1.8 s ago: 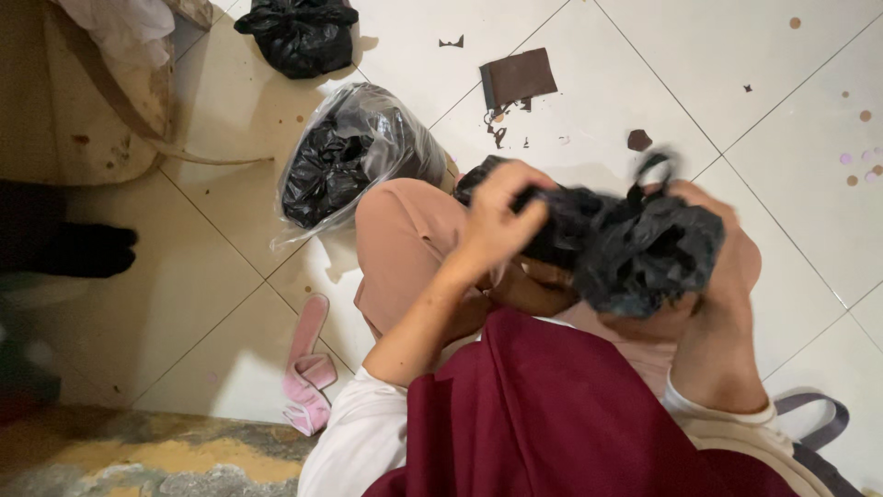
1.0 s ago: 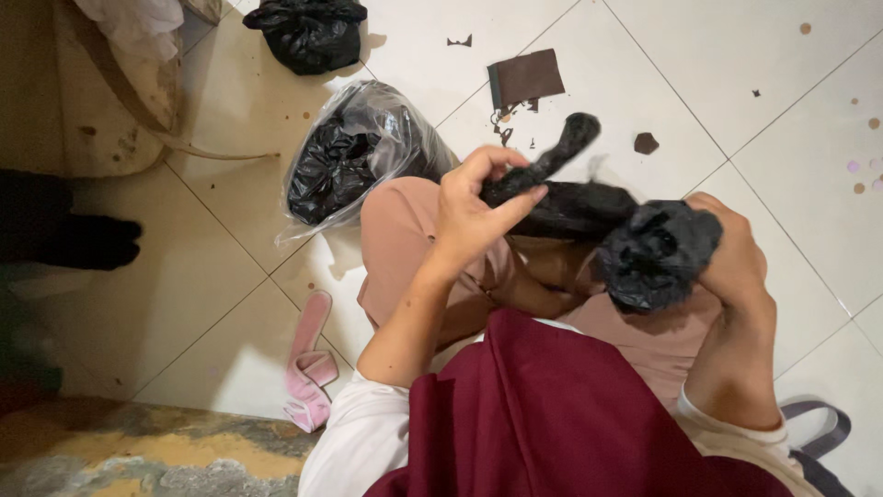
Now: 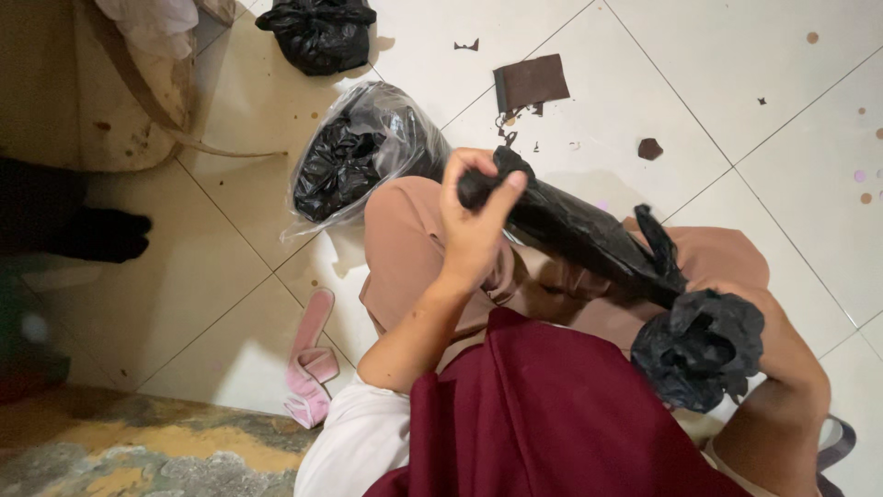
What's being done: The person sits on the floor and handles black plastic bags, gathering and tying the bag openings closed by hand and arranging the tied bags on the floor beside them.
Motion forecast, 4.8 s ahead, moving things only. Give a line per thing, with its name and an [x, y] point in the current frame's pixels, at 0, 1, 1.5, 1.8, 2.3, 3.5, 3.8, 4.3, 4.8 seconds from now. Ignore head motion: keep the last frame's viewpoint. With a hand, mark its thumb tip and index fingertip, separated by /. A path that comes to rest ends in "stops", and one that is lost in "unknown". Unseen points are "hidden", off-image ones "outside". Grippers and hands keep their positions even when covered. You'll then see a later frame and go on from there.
crumpled black plastic bundle: [698, 348] [636, 222] [583, 229] hidden hidden hidden hidden hidden hidden
large black plastic carrier bag: [579, 235] [523, 202] [584, 185] [499, 212] [506, 145] stops
small knotted black plastic bag: [320, 33] [320, 33] [320, 33] [320, 33] [319, 14] [413, 220] [408, 225] [420, 229] [420, 228]
left hand: [525, 176]/[499, 167] [588, 268]/[592, 190] [545, 212]/[520, 130] [603, 324]/[632, 268] [335, 53]/[282, 37] [380, 230]/[335, 187] [408, 225]/[391, 212] [415, 218]/[409, 213] [420, 226]/[409, 221]
right hand: [702, 334]/[699, 325] [569, 219]/[567, 196] [556, 195]/[547, 172] [546, 218]/[533, 195] [713, 221]/[706, 195] [469, 245]/[457, 226] [419, 216]/[404, 199] [427, 213]/[420, 203] [431, 215]/[432, 204]

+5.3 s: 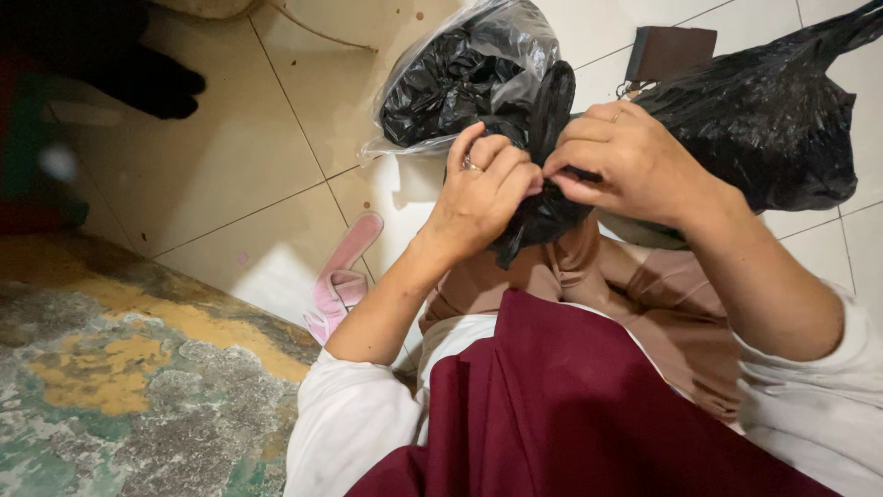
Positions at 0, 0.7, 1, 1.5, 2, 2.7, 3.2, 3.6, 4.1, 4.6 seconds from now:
small knotted black plastic bag: [538, 186] [538, 183] [536, 171] [530, 170] [533, 169] [519, 184] [527, 182] [533, 178] [538, 175] [527, 181]
left hand: [531, 186]/[531, 178] [539, 184]/[534, 175] [545, 190]/[536, 181] [553, 202]/[541, 180] [545, 215]/[545, 208] [473, 270]/[461, 276] [477, 205]/[483, 195] [477, 220]/[477, 174] [511, 245]/[508, 221] [475, 263]/[460, 155]
right hand: [563, 182]/[562, 169] [561, 175]/[566, 160] [562, 177]/[569, 166] [570, 175]/[574, 167] [582, 165]/[579, 166] [576, 190]/[572, 181] [608, 199]/[617, 193] [657, 192]/[665, 159] [644, 278]/[635, 293] [605, 233]/[635, 154]

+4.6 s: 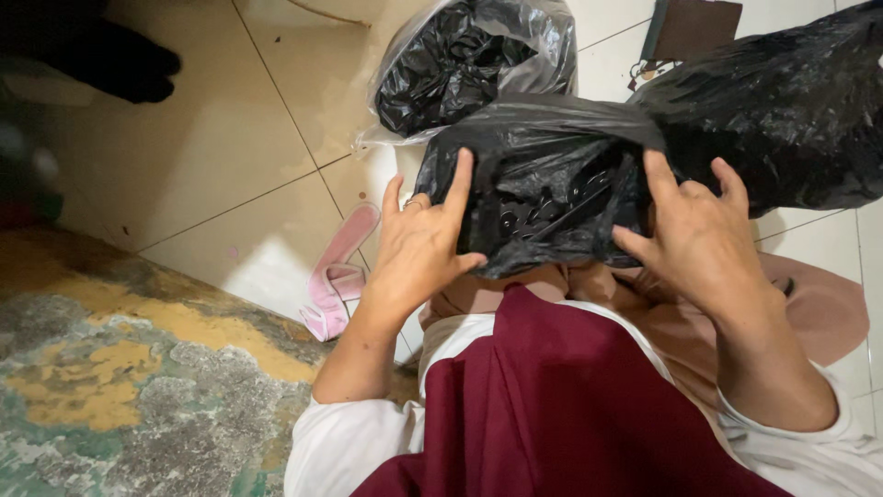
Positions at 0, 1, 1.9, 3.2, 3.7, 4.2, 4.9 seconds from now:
small knotted black plastic bag: [541, 186] [545, 181] [674, 315] [774, 319] [758, 320] [731, 279] [686, 268]
left hand: [480, 263]/[465, 151] [453, 204]/[455, 169] [591, 428]/[621, 314] [764, 407]/[762, 409] [721, 354]/[725, 352] [741, 383]/[759, 349] [701, 336]/[702, 324]
right hand: [618, 232]/[654, 147] [711, 207]/[669, 151] outside [790, 364]/[717, 335] [821, 346]/[831, 352] [790, 374]/[801, 371] [695, 373]/[701, 364]

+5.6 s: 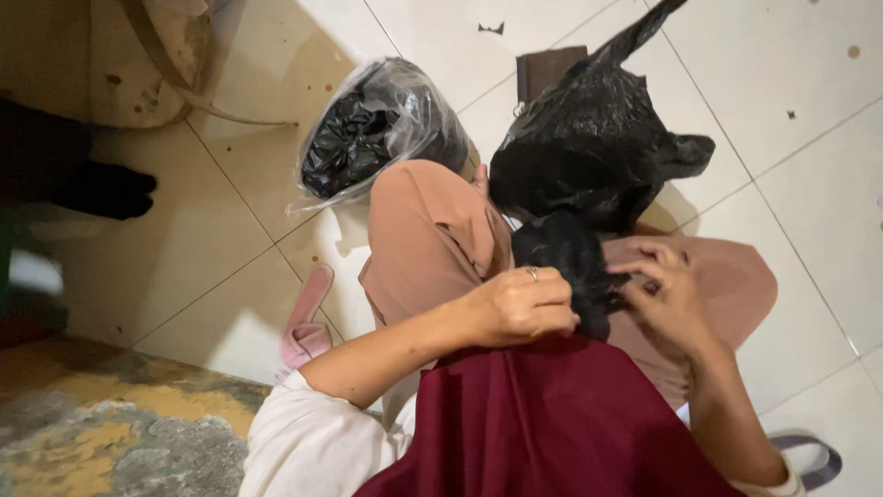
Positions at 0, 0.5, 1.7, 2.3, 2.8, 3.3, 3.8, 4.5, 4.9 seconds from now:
large black plastic carrier bag: [586, 145] [586, 145] [598, 208] [643, 207] [644, 225] [605, 236] [608, 224] stops
small knotted black plastic bag: [563, 265] [586, 284] [652, 336] [530, 238] hidden hidden hidden hidden hidden
clear plastic bag filled with black bags: [379, 131] [379, 131] [379, 131] [379, 131] [379, 131] [379, 131] [391, 127] [358, 116] [358, 116]
left hand: [569, 318]/[559, 323] [666, 65]/outside [515, 255]/[546, 190] [553, 281]/[609, 262] [561, 254]/[609, 223] [441, 159]/[442, 148] [324, 148]/[308, 150] [456, 177]/[463, 136] [524, 245]/[523, 186]
right hand: [624, 289]/[615, 269] [618, 273]/[614, 265] [655, 326]/[641, 311] [548, 219]/[550, 203] [607, 272]/[620, 239] [641, 283]/[637, 262] [649, 278]/[646, 245] [619, 241]/[620, 207] [598, 211]/[605, 198]

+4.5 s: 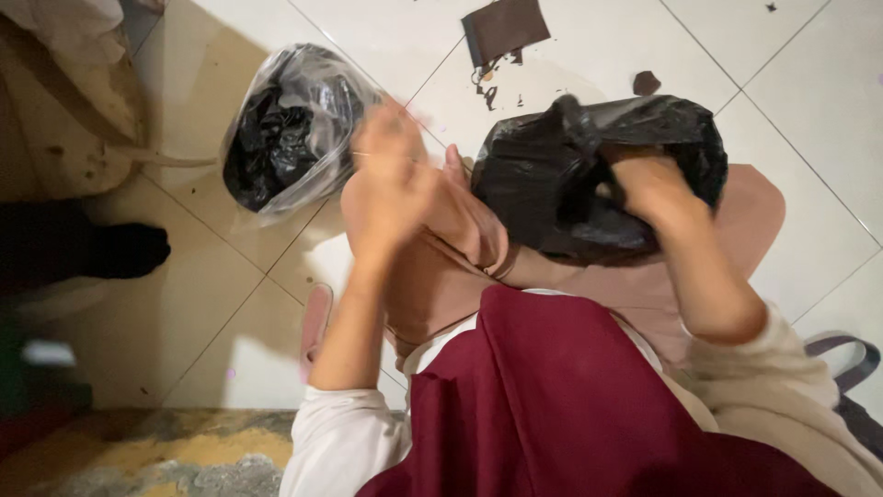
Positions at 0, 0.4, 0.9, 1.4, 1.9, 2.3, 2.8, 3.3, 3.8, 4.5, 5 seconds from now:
large black plastic carrier bag: [593, 177] [590, 176] [572, 184] [543, 157] [592, 128] [638, 100] [595, 142] [585, 148] [600, 132] [614, 122] [594, 125]
clear plastic bag filled with black bags: [297, 127] [297, 127] [297, 127] [297, 127] [297, 127] [297, 127] [297, 127] [297, 127] [297, 127] [322, 124] [330, 120]
left hand: [424, 169]/[420, 125] [512, 219]/[497, 159] [501, 218]/[488, 167] [491, 194]/[487, 175] [476, 151]/[484, 108] [570, 163]/[609, 145] [526, 226]/[542, 214] [523, 230]/[523, 237] [542, 232]/[546, 228] [346, 153]/[345, 149] [279, 150]/[220, 143]
right hand: [610, 191]/[604, 154] [583, 161]/[588, 145] [580, 235]/[568, 217] [713, 349]/[737, 329] [655, 375]/[665, 364] [628, 376]/[637, 366] [732, 227]/[742, 196] [562, 156]/[558, 145] [635, 118]/[634, 104] [618, 157]/[619, 134] [432, 150]/[408, 125]

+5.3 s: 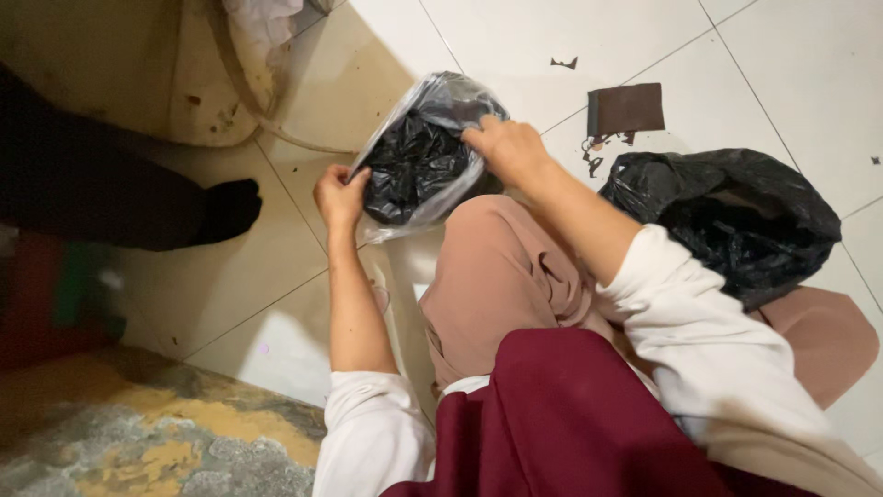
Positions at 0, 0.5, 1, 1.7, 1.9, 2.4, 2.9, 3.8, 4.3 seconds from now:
clear plastic bag filled with black bags: [428, 152] [465, 90] [453, 113] [457, 98] [456, 98] [454, 103] [452, 103] stops
brown rectangular sheet: [625, 109] [625, 109] [624, 110] [620, 151] [600, 151] [589, 152] [569, 166] [559, 162] [544, 168]
left hand: [368, 167]/[351, 170] [376, 109]/[362, 118] [452, 187]/[422, 156] [543, 183]/[531, 155] [542, 181]/[535, 153] [536, 180]/[533, 162] stops
right hand: [490, 156]/[467, 137] [557, 90]/[544, 74] [581, 138]/[633, 85] [599, 184]/[632, 117] [588, 182]/[593, 139] [583, 164]/[584, 143] [570, 180]/[576, 161] [556, 174]/[564, 157] [555, 177]/[546, 164]

